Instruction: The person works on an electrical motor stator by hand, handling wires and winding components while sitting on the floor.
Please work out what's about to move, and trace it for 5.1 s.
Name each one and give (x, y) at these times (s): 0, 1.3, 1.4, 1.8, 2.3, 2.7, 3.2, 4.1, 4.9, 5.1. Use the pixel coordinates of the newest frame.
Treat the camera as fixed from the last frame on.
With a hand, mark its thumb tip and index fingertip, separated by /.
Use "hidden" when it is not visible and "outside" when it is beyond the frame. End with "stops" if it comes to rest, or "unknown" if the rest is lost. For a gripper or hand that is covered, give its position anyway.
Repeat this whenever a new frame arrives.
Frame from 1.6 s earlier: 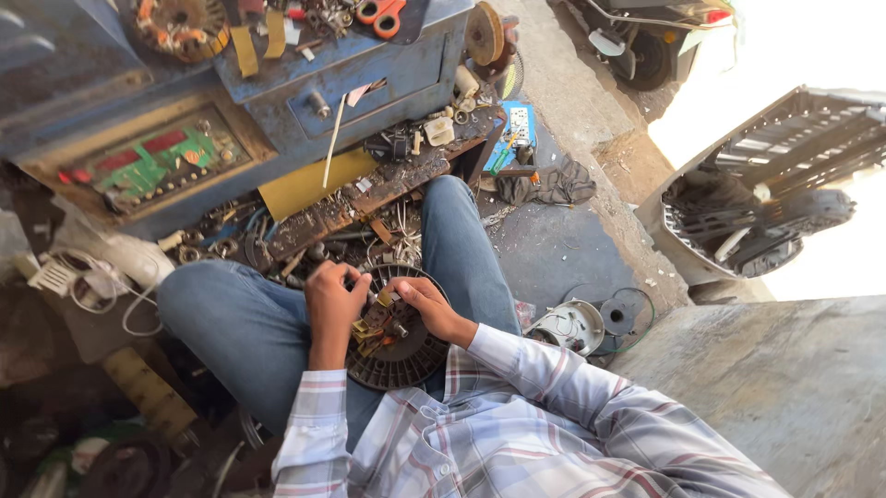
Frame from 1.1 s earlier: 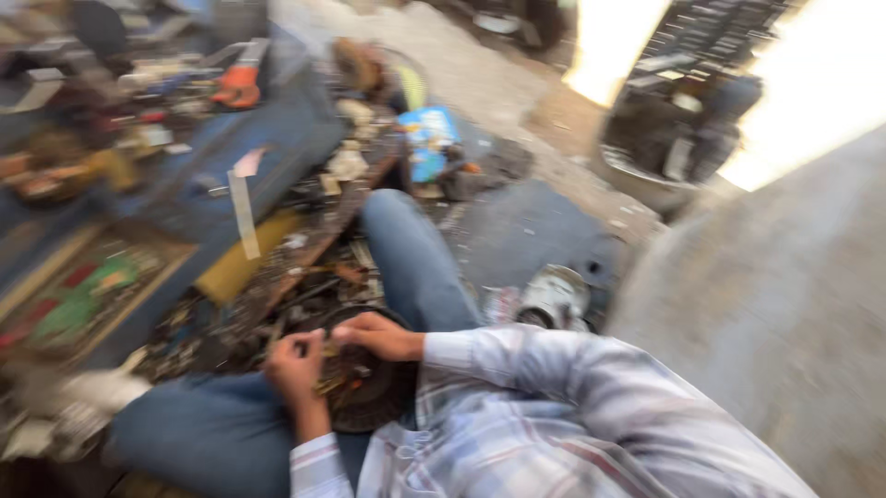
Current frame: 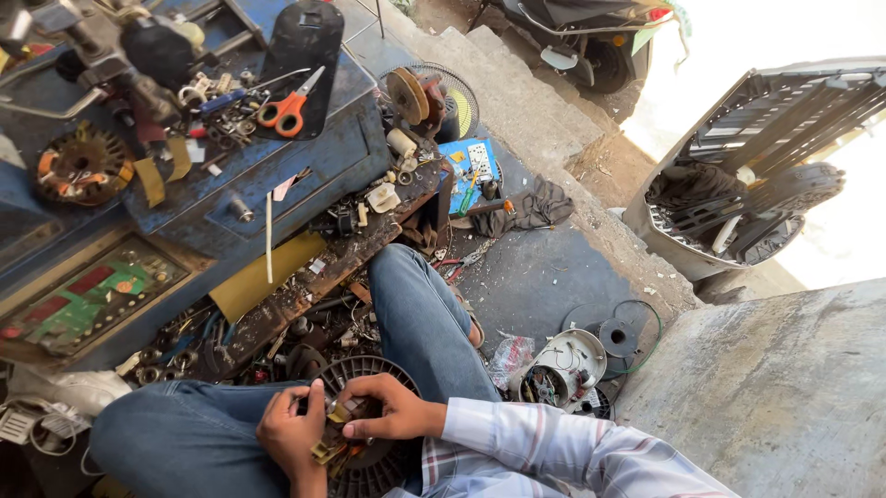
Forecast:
motor stator with shaft and yellow insulation: (341, 434) (341, 496) (344, 496) (327, 484) (365, 470) (350, 470) (329, 469) stops
thin copper winding wire: hidden (217, 459) (225, 463) (220, 463) (217, 488) outside outside hidden hidden hidden
left hand: (315, 381)/(308, 394) (276, 430)/(275, 442) (281, 431)/(279, 444) (269, 424)/(266, 441) (278, 426)/(267, 442) (346, 470)/(339, 489) outside (261, 393)/(263, 409) outside (293, 480)/outside
right hand: (348, 432)/(343, 417) outside/(320, 484) outside/(323, 486) (317, 494)/(316, 462) (334, 447)/(348, 440) (358, 447)/(349, 453) (339, 420)/(337, 421) (320, 428)/(315, 423) (378, 493)/(357, 486) outside/(354, 477)

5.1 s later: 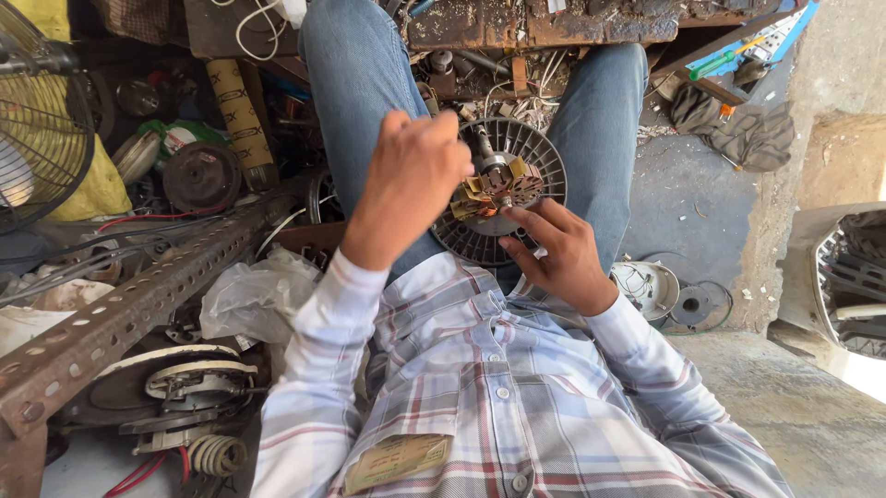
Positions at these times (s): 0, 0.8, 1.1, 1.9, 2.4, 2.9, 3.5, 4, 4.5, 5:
left hand: (475, 164)/(456, 172) (529, 227)/(519, 233) (492, 252)/(487, 244) (470, 127)/(455, 130) (528, 181)/(505, 187) (478, 250)/(466, 257) (461, 163)/(444, 163) (472, 102)/(450, 109) (510, 157)/(506, 178) (489, 258)/(476, 263)
right hand: (505, 241)/(506, 211) (520, 151)/(512, 143) (509, 222)/(504, 204) (516, 207)/(533, 200) (518, 148)/(506, 139) (513, 222)/(505, 203) (494, 232)/(495, 209) (506, 215)/(510, 192) (508, 147)/(502, 139) (510, 221)/(505, 205)

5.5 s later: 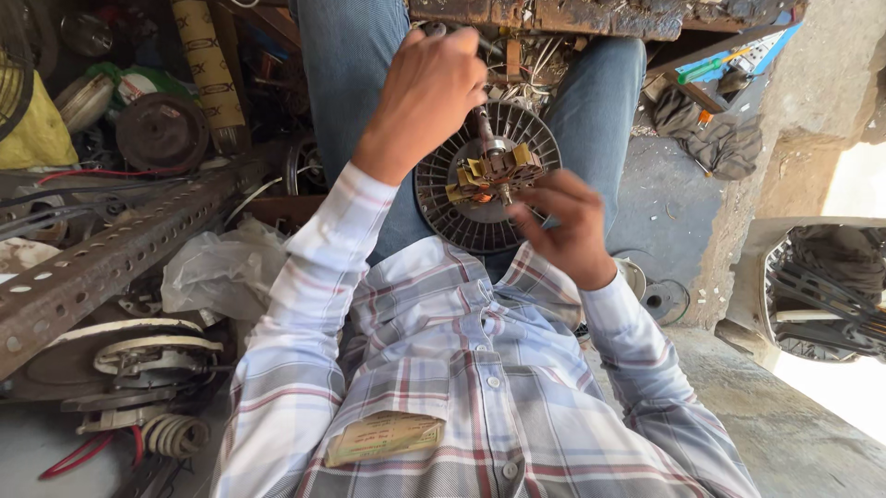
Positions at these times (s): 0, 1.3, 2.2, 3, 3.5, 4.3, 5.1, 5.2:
left hand: (489, 100)/(469, 99) (477, 235)/(455, 238) (533, 186)/(523, 200) (487, 138)/(469, 135) (518, 84)/(508, 94) (476, 199)/(463, 204) (523, 180)/(514, 192) (512, 221)/(507, 231)
right hand: (517, 204)/(520, 189) (511, 222)/(513, 207) (520, 146)/(514, 141) (502, 225)/(508, 194) (503, 127)/(497, 114) (510, 221)/(506, 198) (509, 146)/(505, 138) (518, 159)/(505, 153)

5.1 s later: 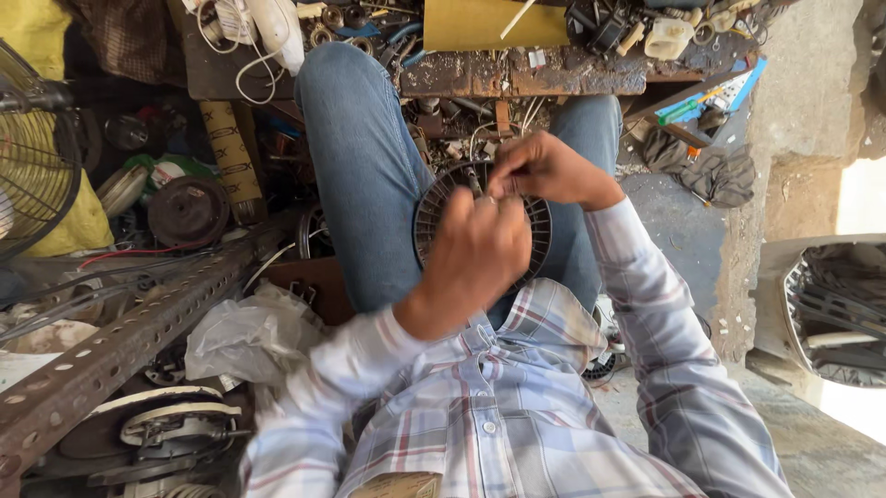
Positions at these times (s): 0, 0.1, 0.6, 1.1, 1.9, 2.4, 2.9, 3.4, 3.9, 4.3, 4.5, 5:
motor stator with shaft and yellow insulation: (490, 223) (490, 223) (489, 223) (490, 221) (490, 221) (491, 219) (495, 225) (495, 225) (492, 217) (490, 222) (497, 201) (495, 214)
left hand: (511, 227)/(504, 238) (506, 265)/(502, 275) (469, 272)/(456, 277) (482, 145)/(467, 147) (494, 296)/(492, 302) (467, 181)/(445, 190) (493, 146)/(493, 151) (498, 311)/(492, 315) (474, 178)/(454, 177) (502, 131)/(492, 145) (510, 230)/(503, 236) (482, 283)/(465, 286)
right hand: (499, 194)/(494, 188) (509, 206)/(495, 202) (501, 268)/(495, 246) (518, 178)/(534, 183) (530, 186)/(530, 177) (498, 269)/(501, 241) (492, 188)/(487, 181) (526, 222)/(517, 216) (498, 267)/(499, 236) (498, 180)/(495, 169) (509, 191)/(497, 185) (502, 266)/(498, 243)

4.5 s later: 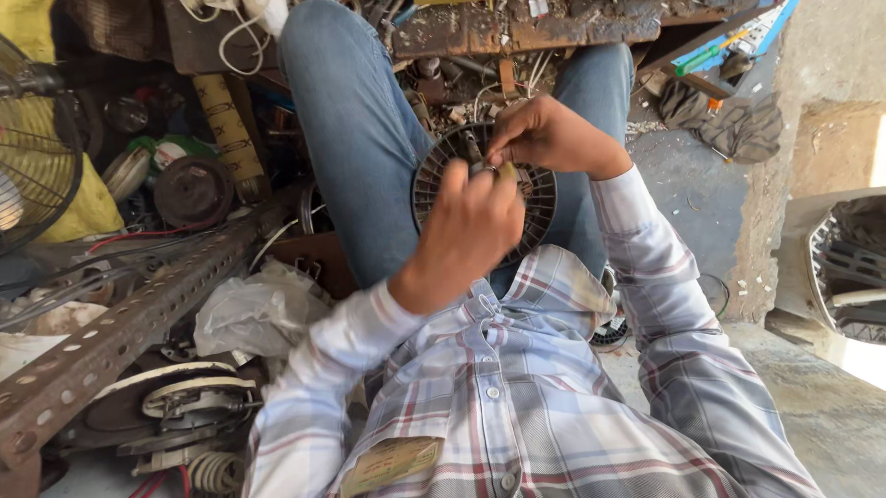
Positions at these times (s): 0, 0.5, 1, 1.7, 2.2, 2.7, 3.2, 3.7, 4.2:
motor stator with shaft and yellow insulation: (493, 170) (490, 184) stops
left hand: (505, 200)/(498, 206) (477, 255)/(460, 259) (470, 90)/(448, 93) (495, 273)/(492, 276) (456, 155)/(435, 159) (491, 105)/(486, 115) (488, 270)/(479, 272) (463, 113)/(443, 120) (498, 178)/(490, 194)
right hand: (505, 159)/(492, 153) (499, 237)/(493, 214) (519, 148)/(526, 152) (518, 152)/(516, 152) (501, 233)/(503, 214) (487, 147)/(479, 136) (507, 202)/(504, 203) (508, 217)/(513, 213) (495, 150)/(487, 147)

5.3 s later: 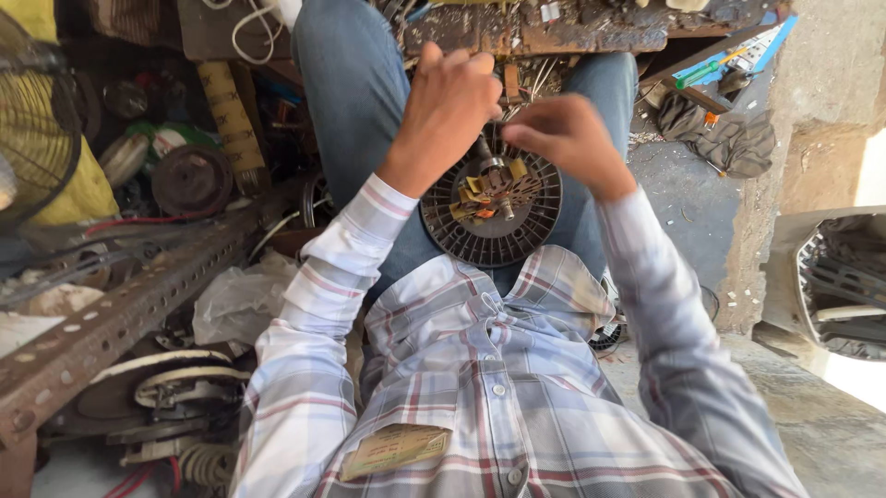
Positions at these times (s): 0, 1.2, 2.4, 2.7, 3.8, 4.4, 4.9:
left hand: (500, 101)/(484, 103) (484, 118)/(471, 116) (481, 165)/(466, 161) (465, 144)/(459, 137) (487, 261)/(473, 261) (474, 188)/(456, 185) (480, 134)/(463, 136)
right hand: (508, 139)/(515, 134) (519, 196)/(530, 182) (513, 224)/(509, 202) (516, 225)/(509, 202) (510, 226)/(501, 212) (508, 239)/(507, 219) (511, 231)/(510, 208)

